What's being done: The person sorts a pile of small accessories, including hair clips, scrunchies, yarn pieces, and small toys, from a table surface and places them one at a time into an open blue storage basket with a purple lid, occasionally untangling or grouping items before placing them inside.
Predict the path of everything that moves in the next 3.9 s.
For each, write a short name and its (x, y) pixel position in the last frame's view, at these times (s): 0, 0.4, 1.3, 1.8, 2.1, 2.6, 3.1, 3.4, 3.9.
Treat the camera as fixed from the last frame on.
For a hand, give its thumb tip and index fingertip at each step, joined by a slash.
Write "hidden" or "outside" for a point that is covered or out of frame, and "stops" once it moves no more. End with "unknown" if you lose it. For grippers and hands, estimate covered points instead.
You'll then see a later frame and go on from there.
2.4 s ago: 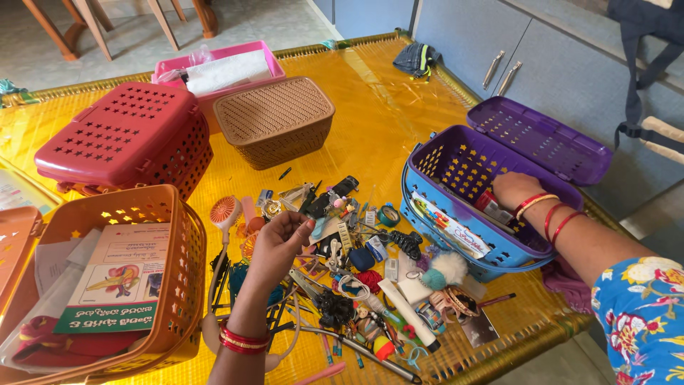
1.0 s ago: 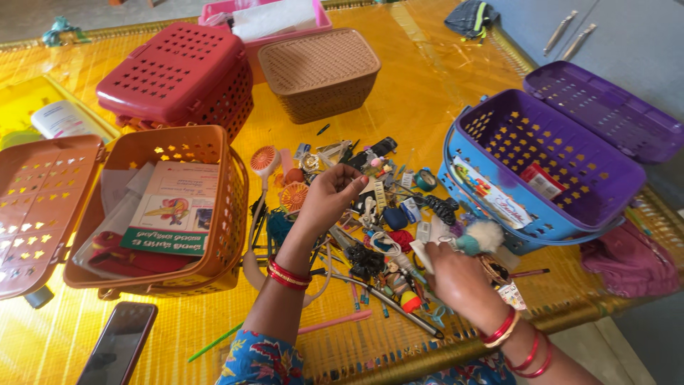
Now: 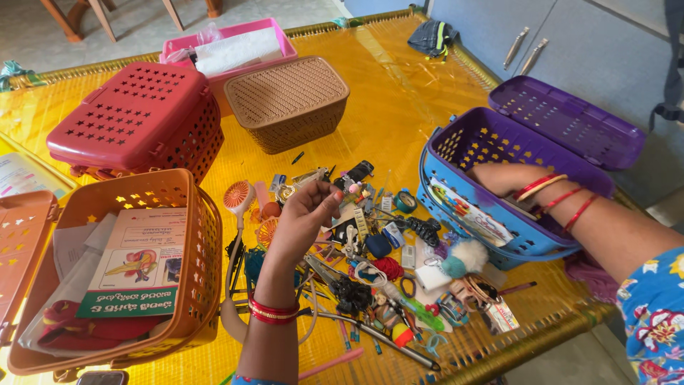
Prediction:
small cream stapler: (361, 222) (361, 222) (363, 222) (364, 221) (374, 205) (368, 216) stops
left hand: (337, 193)/(339, 196) (330, 196)/(332, 197) (333, 212)/(332, 214) (340, 216)/(335, 215) (364, 227)/(361, 211) (357, 214)/(354, 203) (360, 220)/(346, 201) (360, 220)/(344, 203) (366, 224)/(354, 205)
right hand: (471, 197)/(466, 192) (457, 180)/(455, 183) (350, 224)/(354, 204) (361, 207)/(369, 200) (385, 187)/(388, 182) (387, 219)/(381, 208) (363, 243)/(359, 230) (371, 221)/(367, 201) (368, 213)/(366, 205)

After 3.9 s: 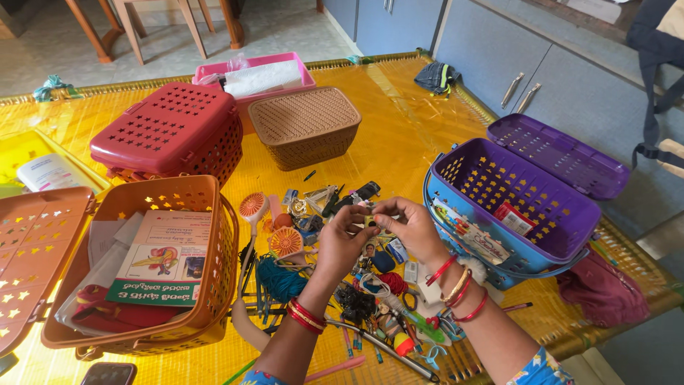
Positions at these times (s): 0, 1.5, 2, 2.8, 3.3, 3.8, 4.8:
small cream stapler: (374, 221) (372, 222) (372, 226) (403, 212) (538, 209) hidden hidden
left hand: (376, 228)/(366, 211) (379, 234)/(367, 214) (375, 233)/(369, 215) (380, 226)/(369, 205) (382, 227)/(372, 205) (379, 227)/(368, 208) (352, 218)/(347, 209)
right hand: (378, 218)/(376, 212) (380, 222)/(378, 215) (381, 227)/(374, 220) (408, 219)/(404, 196) (533, 212)/(540, 197) (525, 247)/(528, 246) (417, 216)/(406, 212)

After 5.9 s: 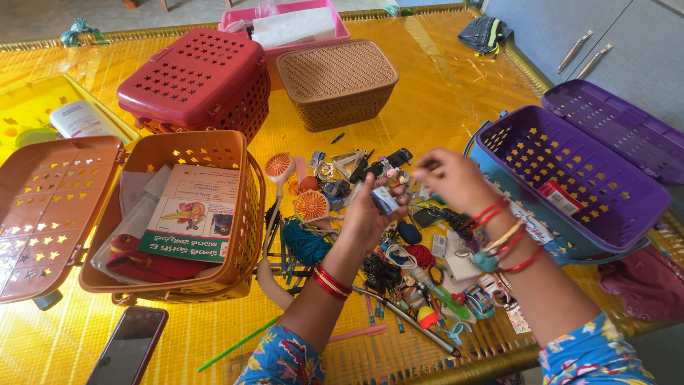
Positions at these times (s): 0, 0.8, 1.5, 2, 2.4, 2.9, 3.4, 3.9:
small blue and white staple box: (384, 200) (383, 204) (399, 215) (404, 215) (411, 210) (420, 209) (402, 199) (401, 198)
small grey and white staple box: (438, 245) (425, 229) (413, 215) (417, 213) (419, 211) (427, 210) (410, 200) (407, 198)
white and teal pom-poms: hidden hidden hidden hidden hidden hidden (499, 251) (454, 227)
small sticker packet: (518, 318) (518, 318) (518, 318) (518, 318) (518, 318) (518, 318) (518, 318) (533, 310)
left hand: (367, 176)/(389, 179) (377, 181)/(390, 177) (385, 185)/(408, 195) (391, 185)/(418, 199) (396, 191)/(419, 199) (411, 205)/(425, 201) (397, 197)/(404, 197) (394, 194)/(401, 192)
right hand: (415, 178)/(420, 170) (437, 255)/(435, 234) (416, 230)/(406, 196) (409, 238)/(404, 203) (414, 230)/(411, 191) (420, 232)/(418, 190) (486, 257)/(485, 234) (524, 299)/(529, 278)

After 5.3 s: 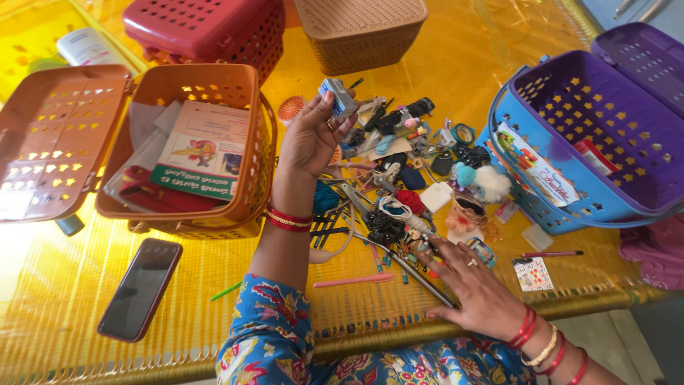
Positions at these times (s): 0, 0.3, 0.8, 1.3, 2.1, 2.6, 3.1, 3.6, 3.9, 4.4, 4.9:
small blue and white staple box: (335, 98) (303, 90) (304, 90) (316, 93) (336, 105) (395, 141) (396, 141) (394, 142) (403, 149) (405, 150) (413, 166)
small grey and white staple box: (345, 98) (313, 89) (315, 89) (327, 92) (346, 103) hidden hidden hidden hidden (418, 148) (427, 164)
translucent glue stick: hidden hidden hidden hidden hidden hidden hidden (421, 138) (409, 136) (409, 131) (434, 138)
left hand: (324, 97)/(337, 90) (289, 91)/(302, 80) (291, 91)/(305, 79) (306, 91)/(316, 82) (332, 102)/(336, 95) (394, 138)/(396, 131) (395, 138)/(397, 133) (393, 139)/(397, 134) (399, 143)/(407, 143) (400, 144)/(408, 143) (412, 159)/(420, 158)
right hand: (426, 309)/(420, 247) (428, 282)/(414, 247) (420, 263)/(407, 232) (461, 142)/(458, 133) (422, 151)/(418, 149) (414, 152)/(429, 132) (420, 160)/(428, 139) (419, 158)/(436, 133) (425, 152)/(424, 137) (422, 164)/(415, 130) (427, 182)/(416, 146)

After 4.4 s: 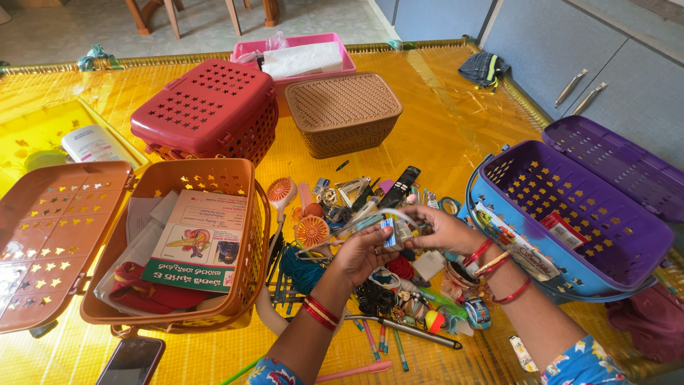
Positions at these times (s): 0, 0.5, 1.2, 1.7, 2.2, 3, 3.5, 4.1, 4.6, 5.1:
small blue and white staple box: (390, 232) (399, 248) (403, 239) (448, 255) (563, 214) hidden hidden (506, 202) stops
small grey and white staple box: (402, 230) (412, 246) hidden hidden hidden hidden hidden hidden hidden hidden
translucent glue stick: (391, 212) (411, 219) (411, 219) (411, 219) (411, 219) (411, 219) (411, 219) (411, 219) (411, 219) (396, 220)
left hand: (385, 228)/(392, 226) (398, 242)/(405, 240) (398, 235)/(405, 232) (444, 251)/(451, 247) (539, 227)/(530, 213) (530, 240)/(523, 216) (527, 240)/(524, 216) (494, 237)/(492, 192) (383, 228)/(372, 206) (354, 219)/(345, 199)
right hand: (407, 245)/(397, 213) (415, 264)/(400, 230) (411, 262)/(404, 221) (449, 281)/(445, 238) (557, 239)/(549, 198) (527, 200)/(511, 188) (497, 203)/(486, 198) (549, 181)/(534, 165) (452, 241)/(451, 227) (427, 219)/(427, 216)

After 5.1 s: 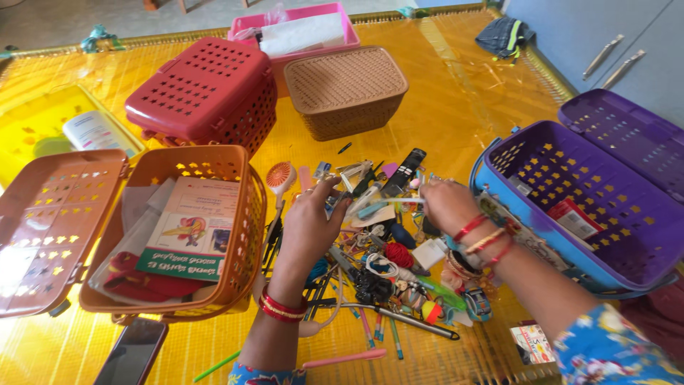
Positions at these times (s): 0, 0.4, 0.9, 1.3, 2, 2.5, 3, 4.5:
translucent glue stick: (398, 200) (497, 132) (537, 177) (520, 191) (535, 198) stops
left hand: (346, 201)/(337, 180) (362, 208)/(354, 188) (373, 219)/(366, 199) (374, 219)/(368, 199) (356, 209)/(349, 190) (360, 209)/(354, 191) (361, 211)/(354, 190) (370, 221)/(361, 196)
right hand: (429, 200)/(429, 197) (559, 143)/(564, 133) (577, 197)/(575, 194) (581, 198)/(576, 199) (424, 182)/(434, 173) (390, 193)/(411, 181) (441, 168)/(446, 164) (434, 223)/(447, 205)

